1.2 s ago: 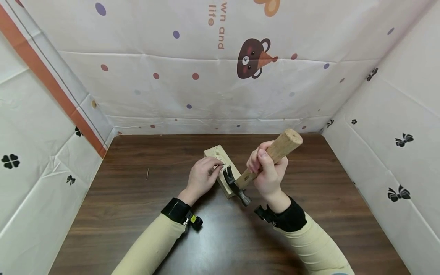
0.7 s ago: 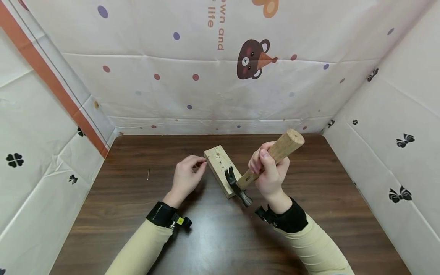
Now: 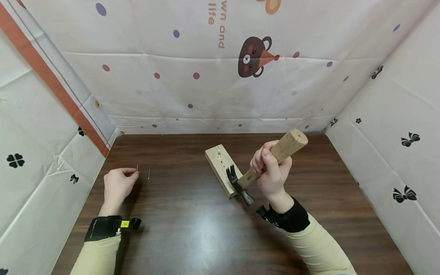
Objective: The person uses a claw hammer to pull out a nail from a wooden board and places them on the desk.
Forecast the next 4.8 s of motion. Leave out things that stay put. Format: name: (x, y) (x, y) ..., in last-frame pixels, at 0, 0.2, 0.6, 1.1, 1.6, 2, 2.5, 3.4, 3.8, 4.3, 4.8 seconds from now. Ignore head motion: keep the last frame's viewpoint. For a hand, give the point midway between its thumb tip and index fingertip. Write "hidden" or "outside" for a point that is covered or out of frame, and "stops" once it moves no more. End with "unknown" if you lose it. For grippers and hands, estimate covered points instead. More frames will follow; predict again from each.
claw hammer with wooden handle: (264, 163) (264, 163) (266, 163) (266, 163) (265, 164) (265, 164) (262, 161) (246, 147) (238, 141) (231, 137) (227, 136)
thin metal nail: (137, 169) (137, 172) (144, 171) stops
left hand: (136, 172) (135, 177) (142, 176) (143, 177) (143, 175) (143, 173) (142, 161) (207, 151) (212, 150) stops
right hand: (266, 152) (266, 152) (267, 152) (266, 152) (266, 153) (266, 153) (263, 150) (238, 122) (226, 114) (217, 110) (211, 108)

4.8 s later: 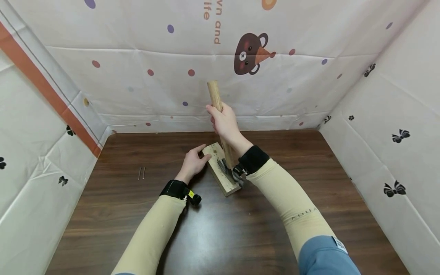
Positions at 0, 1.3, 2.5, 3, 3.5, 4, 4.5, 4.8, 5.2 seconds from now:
claw hammer with wooden handle: (223, 134) (219, 134) (218, 133) (219, 133) (223, 135) (228, 138) (235, 147) (241, 150) (247, 154)
right hand: (207, 106) (202, 107) (202, 106) (204, 106) (211, 109) (217, 115) (230, 125) (240, 130) (247, 136)

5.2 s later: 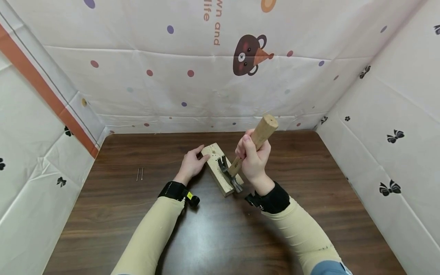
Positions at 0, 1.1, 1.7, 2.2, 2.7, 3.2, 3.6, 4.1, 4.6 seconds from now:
thin metal nail: hidden (215, 162) (215, 163) (216, 161) (214, 160) (187, 157) (150, 167) (145, 170) hidden
left hand: (207, 149) (217, 164) (216, 166) (218, 162) (215, 160) (187, 160) (150, 168) (144, 174) (145, 172)
right hand: (246, 137) (250, 142) (249, 144) (250, 144) (252, 142) (255, 144) stops

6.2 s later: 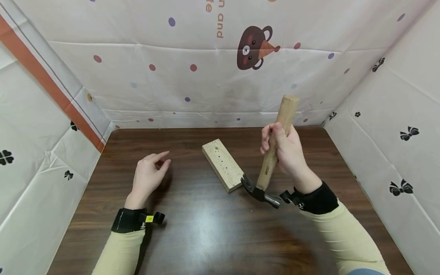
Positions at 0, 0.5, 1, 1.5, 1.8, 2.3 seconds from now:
claw hammer with wooden handle: (274, 150) (287, 161) (295, 172) (289, 173) (281, 177) (282, 180)
left hand: (169, 157) (177, 162) stops
right hand: (275, 124) (288, 131) (294, 140) (279, 142) (273, 151) (275, 156)

